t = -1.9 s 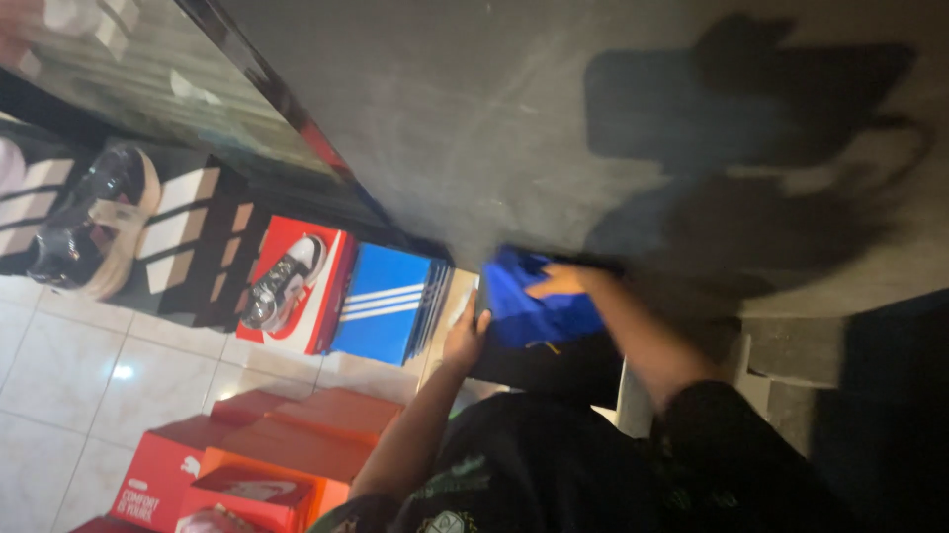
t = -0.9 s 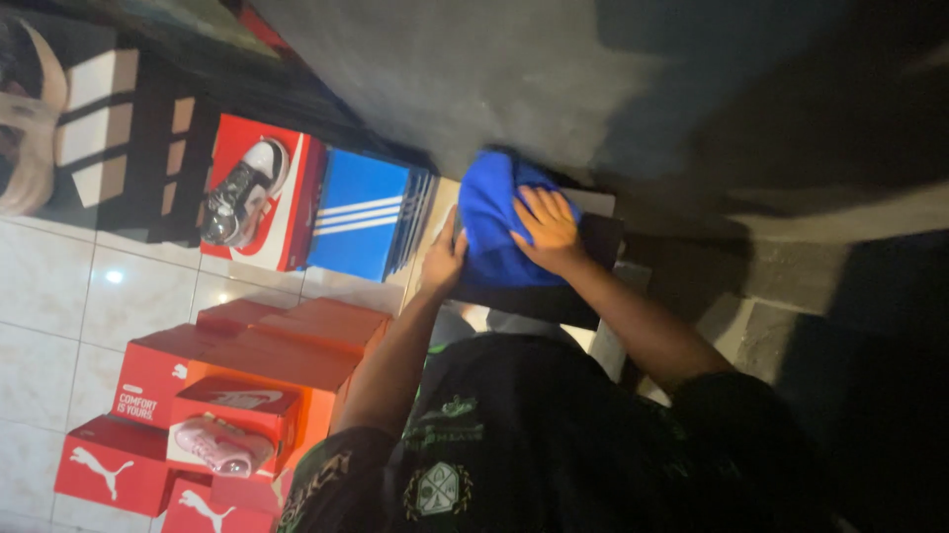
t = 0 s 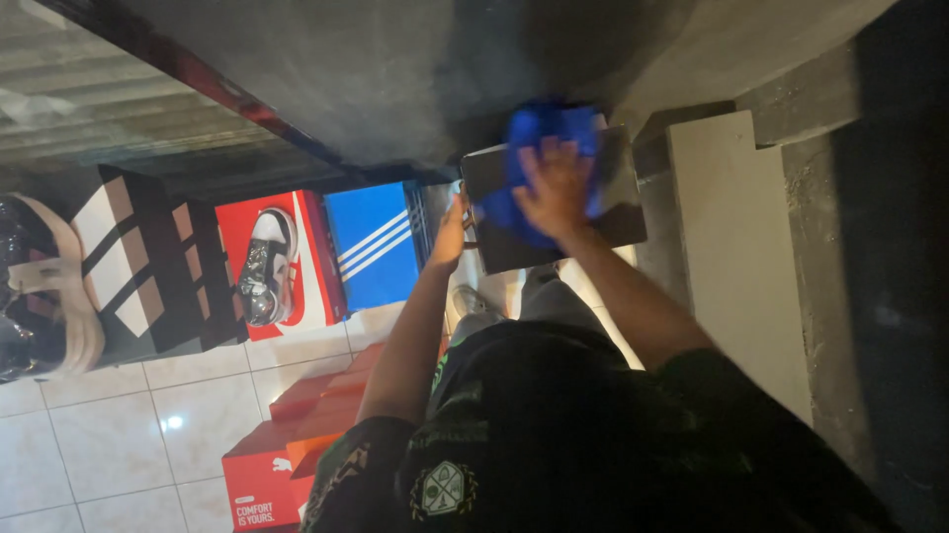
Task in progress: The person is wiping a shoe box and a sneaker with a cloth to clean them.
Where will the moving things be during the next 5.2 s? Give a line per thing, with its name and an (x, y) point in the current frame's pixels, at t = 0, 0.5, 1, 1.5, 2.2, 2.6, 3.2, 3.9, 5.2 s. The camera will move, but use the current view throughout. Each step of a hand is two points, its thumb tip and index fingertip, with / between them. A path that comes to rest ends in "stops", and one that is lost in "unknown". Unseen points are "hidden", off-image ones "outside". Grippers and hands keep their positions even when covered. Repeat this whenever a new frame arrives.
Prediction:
blue cleaning cloth: (549, 166) (584, 167) (604, 170) (609, 185) (577, 178) (600, 189) (613, 213) (625, 230) (490, 216)
black Jordan shoe box: (553, 200) (554, 205) (560, 197) (559, 193) (548, 198) (553, 192) (544, 188) (548, 196) (571, 189)
left hand: (455, 189)/(467, 188) (452, 186)/(469, 194) (456, 186)/(469, 194) (477, 189)/(477, 192) (472, 212)/(460, 194) (472, 209)/(458, 190) (485, 196)/(453, 184) (484, 200)/(456, 191) (514, 227)/(493, 213)
right hand: (517, 188)/(521, 149) (560, 171)/(570, 137) (579, 178)/(594, 143) (590, 211)/(586, 183) (564, 181)/(569, 148) (580, 201)/(608, 161) (613, 180)/(630, 176) (646, 205)/(655, 202) (569, 184)/(583, 144)

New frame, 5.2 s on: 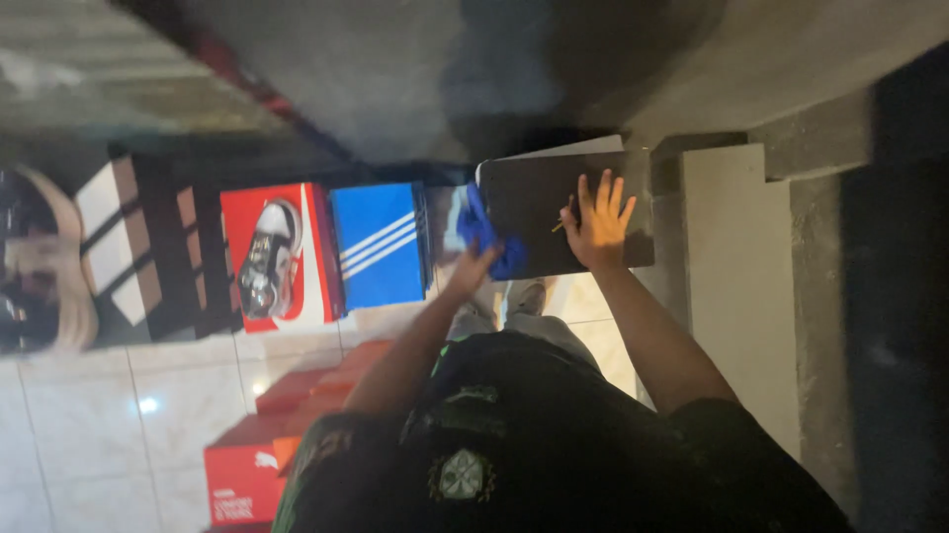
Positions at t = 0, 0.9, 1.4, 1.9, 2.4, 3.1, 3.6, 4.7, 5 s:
blue cleaning cloth: (483, 232) (474, 223) (466, 272) (535, 195) (540, 212) (587, 175) (569, 211) (511, 233) (612, 235)
black Jordan shoe box: (565, 216) (558, 216) (554, 212) (545, 215) (546, 216) (545, 220) (538, 215) stops
left hand: (506, 246)/(486, 230) (487, 197)/(472, 209) (486, 245)/(461, 257) (487, 228)/(472, 200) (476, 242)/(460, 209) (473, 240)/(464, 216) (465, 238)/(457, 214) (467, 235)/(462, 221) (470, 231)/(457, 209)
right hand: (563, 211)/(581, 175) (556, 212)/(574, 178) (547, 212)/(569, 175) (572, 217)/(586, 177) (548, 240)/(547, 227) (564, 210)/(578, 167) (559, 250)/(560, 209) (509, 279)/(500, 236) (600, 237)/(652, 247)

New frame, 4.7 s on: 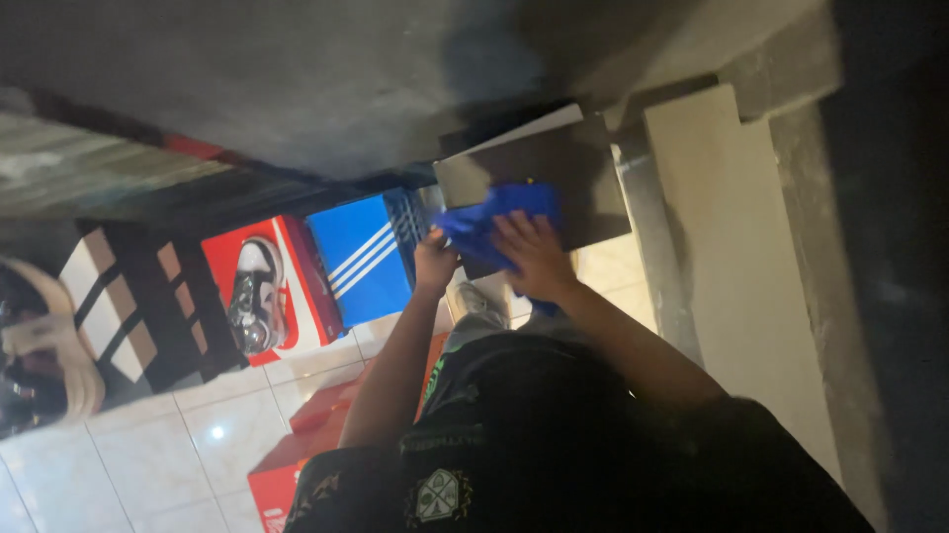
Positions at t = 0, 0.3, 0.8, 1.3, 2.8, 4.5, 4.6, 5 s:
blue cleaning cloth: (501, 230) (605, 213) (594, 231) (530, 255) (515, 259) (612, 228) (651, 217) (548, 171)
left hand: (460, 237)/(453, 224) (461, 234)/(445, 213) (486, 233)/(437, 199) (496, 236)/(452, 206) (502, 236)/(454, 198) (497, 236)/(453, 197) stops
right hand: (507, 275)/(489, 235) (593, 217)/(648, 219) (596, 200)/(567, 197) (519, 243)/(497, 243) (509, 241)/(482, 240) (612, 208)/(587, 205) (632, 216)/(638, 205) (512, 202)/(547, 156)

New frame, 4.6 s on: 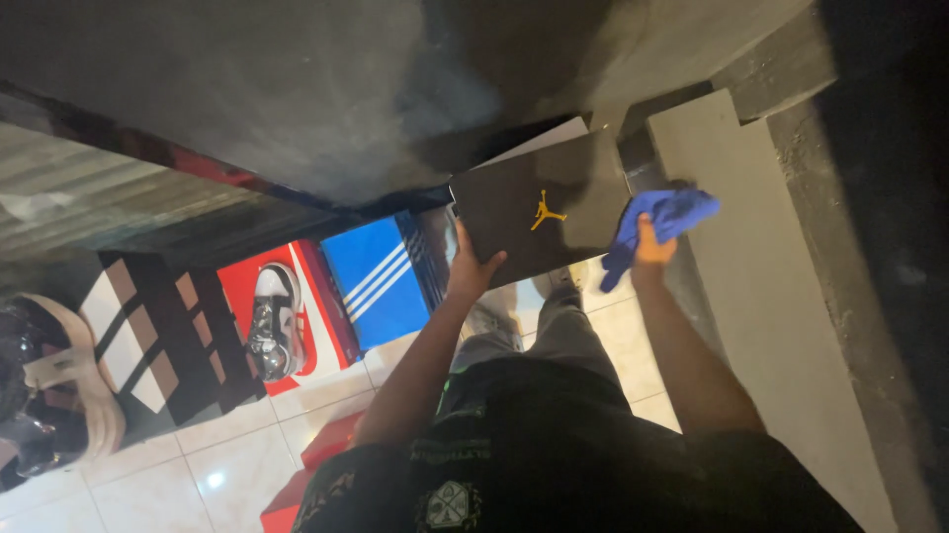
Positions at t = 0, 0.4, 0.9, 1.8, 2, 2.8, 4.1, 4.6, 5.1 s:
blue cleaning cloth: (657, 225) (554, 186) (542, 179) (468, 197) (510, 231) (447, 249) (494, 218) (443, 229) (456, 236)
black Jordan shoe box: (544, 212) (542, 216) (526, 212) (528, 215) (523, 220) (522, 220) (507, 218) (503, 228) (505, 229)
left hand: (505, 254)/(459, 219) (503, 256)/(460, 222) (493, 242)/(448, 219) (492, 218)/(466, 189) (523, 264)/(506, 226) (443, 219)/(445, 210) (435, 251)/(421, 239) (437, 262)/(432, 249) (427, 250)/(420, 244)
right hand: (638, 225)/(643, 214) (519, 218)/(553, 172) (529, 208)/(539, 167) (531, 202)/(532, 161) (536, 202)/(540, 158) (525, 218)/(534, 166) (482, 263)/(464, 226) (438, 261)/(422, 224) (457, 271)/(444, 235)

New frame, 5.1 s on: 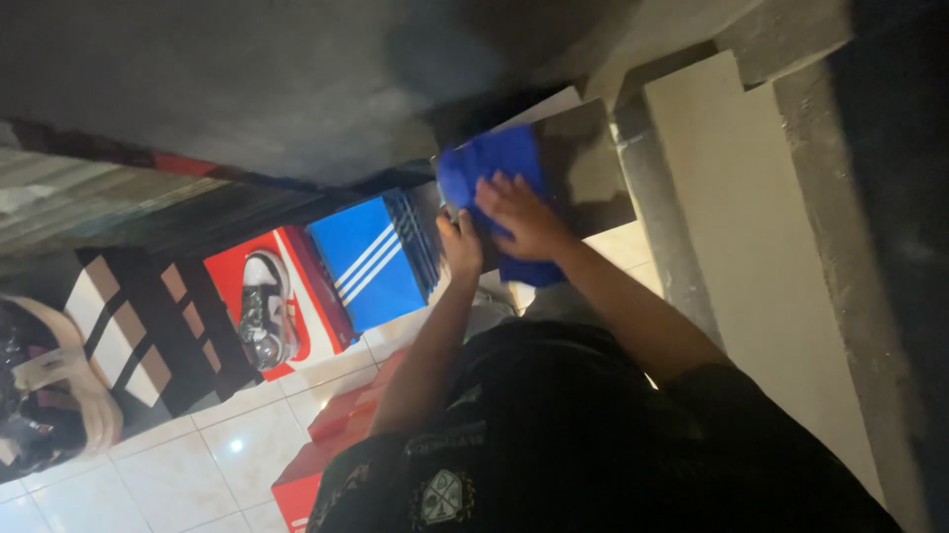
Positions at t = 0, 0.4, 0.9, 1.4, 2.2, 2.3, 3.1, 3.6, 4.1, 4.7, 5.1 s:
blue cleaning cloth: (497, 192) (578, 159) (614, 195) (621, 207) (482, 161) (530, 140) (546, 133) (461, 165) (576, 148) (553, 225) (590, 207)
black Jordan shoe box: (540, 185) (524, 194) (531, 190) (540, 183) (530, 185) (526, 181) (526, 179) (531, 174) (529, 179) (528, 177) (517, 178)
left hand: (460, 211)/(450, 207) (470, 208)/(433, 205) (478, 202)/(441, 201) (483, 194)/(447, 190) (474, 197)/(441, 193) (470, 194)/(438, 191) (470, 191)/(438, 186) (475, 208)/(437, 191) (455, 190)/(441, 187) (471, 166)/(439, 126) (461, 170)/(430, 129)
right hand: (498, 230)/(484, 192) (568, 124)/(598, 96) (595, 156)/(603, 146) (615, 160)/(635, 151) (441, 148)/(456, 138) (482, 129)/(503, 126) (497, 108)/(515, 109) (436, 163)/(428, 140) (539, 168)/(558, 120) (544, 209)/(568, 217) (610, 194)/(596, 190)

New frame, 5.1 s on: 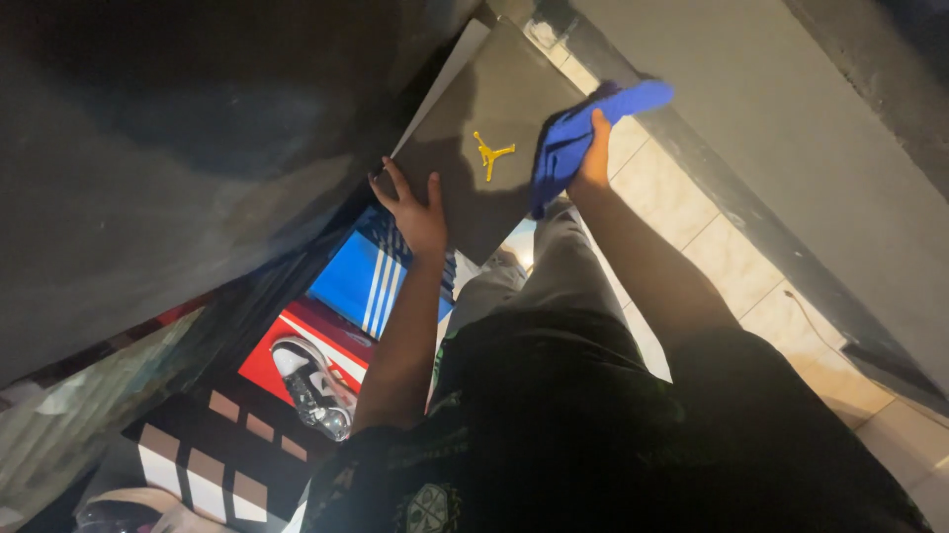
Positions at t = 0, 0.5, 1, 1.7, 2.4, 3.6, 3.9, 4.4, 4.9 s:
blue cleaning cloth: (581, 136) (530, 180) (496, 213) (482, 124) (531, 41) (450, 189) (430, 180) (443, 211) (468, 248)
black Jordan shoe box: (491, 154) (491, 145) (487, 148) (476, 152) (457, 144) (476, 138) (478, 141) (475, 141) (469, 144)
left hand: (436, 177)/(387, 159) (438, 172)/(387, 156) (434, 171)/(385, 160) (429, 168)/(384, 157) (425, 173)/(399, 159) (456, 203)/(414, 197) (405, 164)/(409, 174) (422, 188)/(426, 187) (448, 236)/(452, 230)
right hand: (594, 113)/(580, 113) (547, 154)/(536, 150) (479, 227)/(473, 230) (486, 183)/(496, 132) (505, 49)/(508, 30) (479, 128)/(455, 91) (477, 131)/(453, 92) stops

